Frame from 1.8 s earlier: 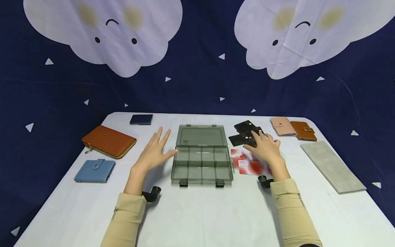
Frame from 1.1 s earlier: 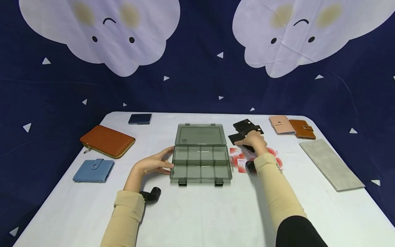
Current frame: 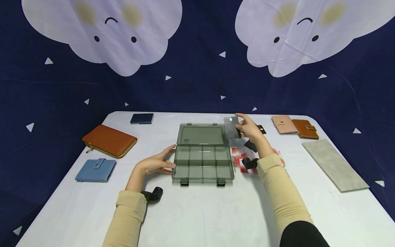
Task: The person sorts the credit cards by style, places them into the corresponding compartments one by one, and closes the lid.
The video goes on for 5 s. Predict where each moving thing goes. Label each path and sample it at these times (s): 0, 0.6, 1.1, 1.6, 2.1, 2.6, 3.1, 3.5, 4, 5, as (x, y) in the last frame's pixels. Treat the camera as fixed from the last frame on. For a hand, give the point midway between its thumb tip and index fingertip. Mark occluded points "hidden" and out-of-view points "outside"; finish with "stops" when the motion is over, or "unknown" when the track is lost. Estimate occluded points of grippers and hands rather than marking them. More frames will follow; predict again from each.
black credit card: (232, 128) (204, 135) (191, 149) (190, 155) stops
black credit card: (245, 125) (245, 125) (245, 125) (245, 125) (245, 125) (245, 125) (245, 125) (247, 124) (240, 129) (241, 136)
right hand: (237, 119) (205, 129) (193, 142) (192, 147) (192, 152) (191, 153) (225, 124) (235, 128) (233, 133) (245, 137)

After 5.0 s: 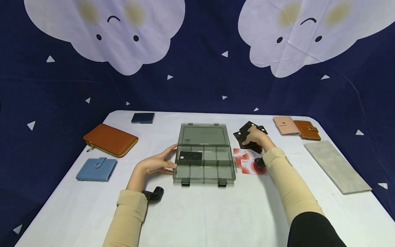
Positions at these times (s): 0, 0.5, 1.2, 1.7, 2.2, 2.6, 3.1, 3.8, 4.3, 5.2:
black credit card: (243, 137) (244, 134) (219, 140) (217, 155) stops
black credit card: hidden hidden hidden (244, 141) (244, 141) (244, 141) (244, 141) (243, 139) (243, 136) (211, 134)
right hand: (246, 137) (246, 132) (223, 136) (218, 150) (217, 151) (219, 152) (237, 136) (249, 139) (247, 137) (217, 131)

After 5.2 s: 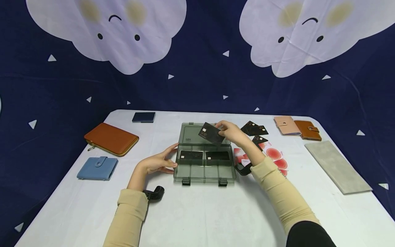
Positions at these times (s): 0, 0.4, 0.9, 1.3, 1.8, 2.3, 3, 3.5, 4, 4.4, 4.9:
black credit card: (212, 134) (200, 145) (193, 153) stops
black credit card: (259, 130) (259, 130) (259, 130) (259, 130) (259, 130) (259, 130) (259, 129) (252, 133) (250, 133) (242, 131) (221, 143)
right hand: (218, 130) (205, 140) (201, 148) (197, 152) (201, 148) (226, 132) (248, 132) (253, 135) (254, 135) (246, 127) (224, 138)

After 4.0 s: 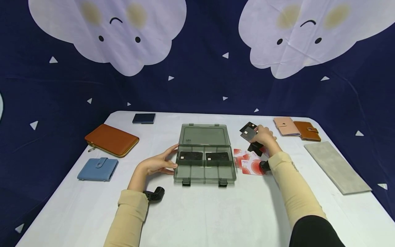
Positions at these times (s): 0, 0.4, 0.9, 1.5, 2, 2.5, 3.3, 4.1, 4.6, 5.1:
black credit card: (249, 134) (242, 132) (221, 144) (218, 155) stops
black credit card: (248, 126) (248, 126) (248, 126) (248, 126) (248, 126) (248, 126) (245, 130) (242, 135) (234, 125) (201, 136)
right hand: (254, 136) (245, 128) (224, 138) (220, 150) (221, 150) (236, 131) (239, 136) (248, 138) (238, 123) (207, 132)

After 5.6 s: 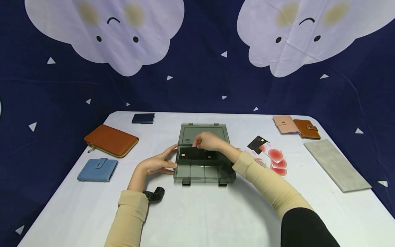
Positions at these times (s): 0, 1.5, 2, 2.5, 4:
black credit card: (258, 144) (250, 146) (246, 139) (245, 137) (217, 155)
right hand: (196, 148) (249, 145) (243, 139) (249, 140) (221, 150)

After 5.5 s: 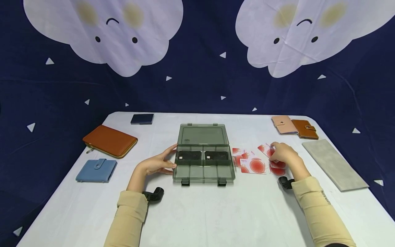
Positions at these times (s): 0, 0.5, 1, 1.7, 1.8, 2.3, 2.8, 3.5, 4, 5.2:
red and white credit card: (268, 152) (268, 151) (268, 150) (238, 142) (230, 145) (197, 167) (189, 172) stops
red and white credit card: (253, 166) (253, 166) (253, 166) (253, 166) (253, 166) (253, 166) (253, 166) (253, 166) (252, 165) (249, 147)
right hand: (271, 152) (273, 154) (272, 152) (244, 143) (237, 145) (206, 160) (200, 167) (209, 160) (245, 162) (256, 147)

